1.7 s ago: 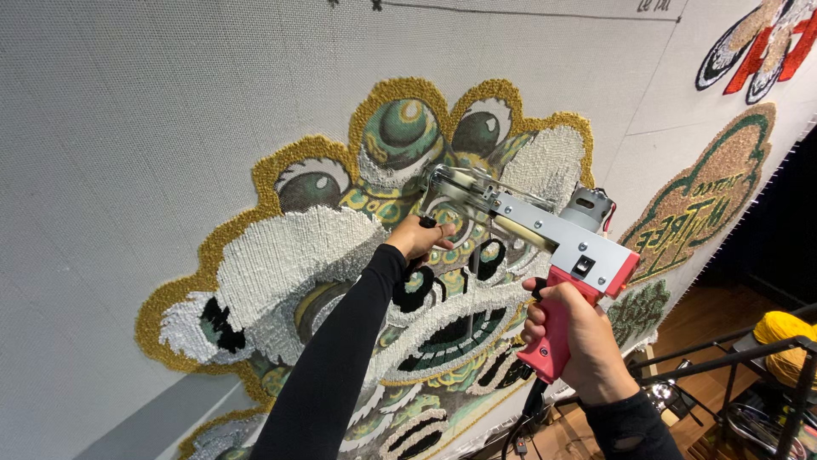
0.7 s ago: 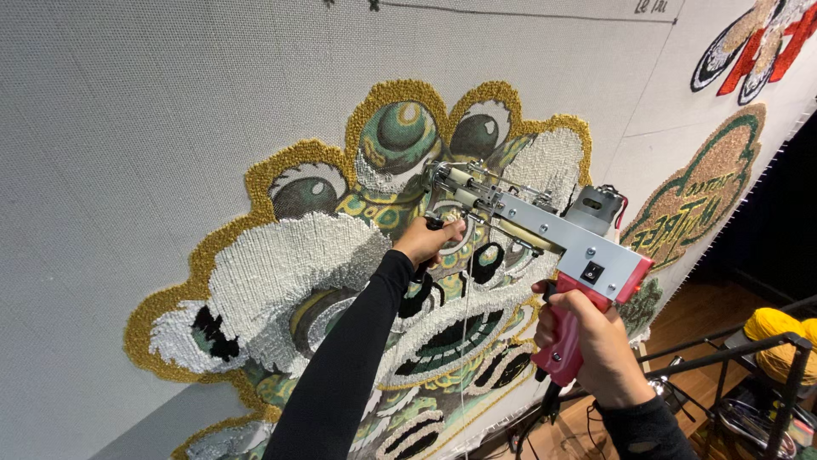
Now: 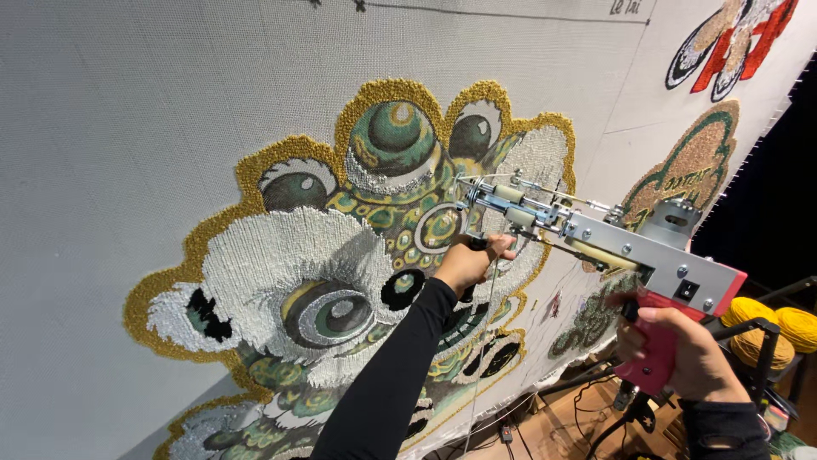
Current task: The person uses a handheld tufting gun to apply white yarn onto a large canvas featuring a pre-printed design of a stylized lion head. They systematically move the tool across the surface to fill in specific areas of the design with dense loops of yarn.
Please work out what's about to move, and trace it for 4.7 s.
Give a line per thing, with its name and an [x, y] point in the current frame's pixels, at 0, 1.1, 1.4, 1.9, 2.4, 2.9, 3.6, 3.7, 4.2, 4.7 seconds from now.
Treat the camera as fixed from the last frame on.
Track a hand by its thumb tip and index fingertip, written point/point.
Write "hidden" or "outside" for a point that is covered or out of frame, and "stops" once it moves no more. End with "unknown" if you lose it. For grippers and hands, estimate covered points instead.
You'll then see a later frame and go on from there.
pink and silver tufting gun: [615, 247] [413, 321] [415, 316] [453, 312] [508, 330] [540, 330] [539, 261] [530, 257] [200, 247] [276, 292]
white yarn strand: [488, 319] hidden hidden hidden [427, 440] [458, 447] [465, 403] [457, 418] [542, 376] [563, 302]
left hand: [507, 239]/[512, 241] [348, 367]/[347, 366] [350, 364]/[343, 370] [373, 350]/[369, 351] [432, 355]/[432, 370] [458, 359]/[454, 355] [459, 321]/[463, 319] [443, 316]/[454, 310] [140, 350]/[154, 349] [222, 375]/[232, 368]
right hand: [647, 313]/[612, 304] [373, 222]/[421, 177] [360, 253]/[381, 209] [540, 310]/[495, 322] [552, 359]/[550, 368] [572, 368]/[568, 384] [477, 407]/[458, 384] [451, 446]/[454, 449] [630, 317]/[640, 311] [650, 226]/[655, 215]

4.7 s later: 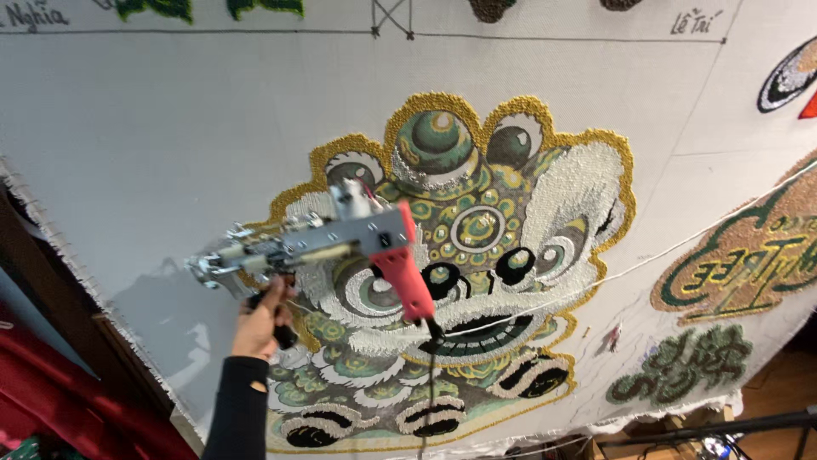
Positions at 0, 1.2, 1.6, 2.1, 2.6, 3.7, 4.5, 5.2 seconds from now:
pink and silver tufting gun: [325, 239] [517, 251] [544, 260] [569, 257] [597, 242] [590, 239] [587, 231] [595, 235]
white yarn strand: [562, 296] [427, 326] [448, 345] [469, 341] [478, 331] [475, 318] [473, 315] [467, 322]
left hand: [278, 285]/[287, 285] [434, 266]/[440, 270] [459, 275]/[463, 283] [489, 271]/[483, 282] [508, 236]/[493, 249] [508, 227]/[484, 238] [507, 224]/[499, 248] [506, 234]/[504, 246]
right hand: [689, 248]/[703, 240] [549, 281]/[532, 296] [583, 290]/[563, 309] [602, 300]/[580, 309] [614, 290]/[614, 280] [619, 281]/[626, 251] [620, 276]/[630, 245] [601, 277]/[612, 290]

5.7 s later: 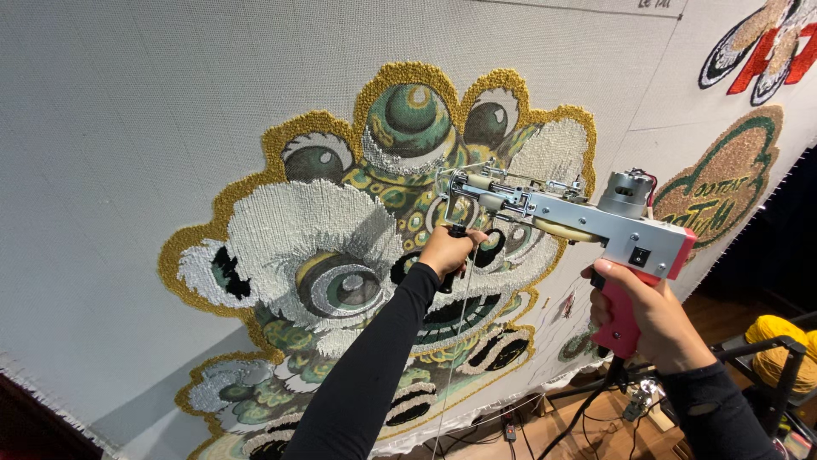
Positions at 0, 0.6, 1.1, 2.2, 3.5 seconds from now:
pink and silver tufting gun: [581, 220] [575, 218] [557, 212] [527, 215] [537, 210]
white yarn strand: [460, 326] [456, 326] [448, 316] [441, 313] [446, 309]
left hand: [484, 234]/[483, 242] [480, 231]/[472, 246] [472, 222]/[459, 237] [438, 213]/[427, 224] [444, 207]/[427, 221]
right hand: [601, 266]/[589, 277] [593, 261]/[581, 273] [569, 255]/[559, 265] [518, 256]/[508, 266] [531, 252]/[518, 261]

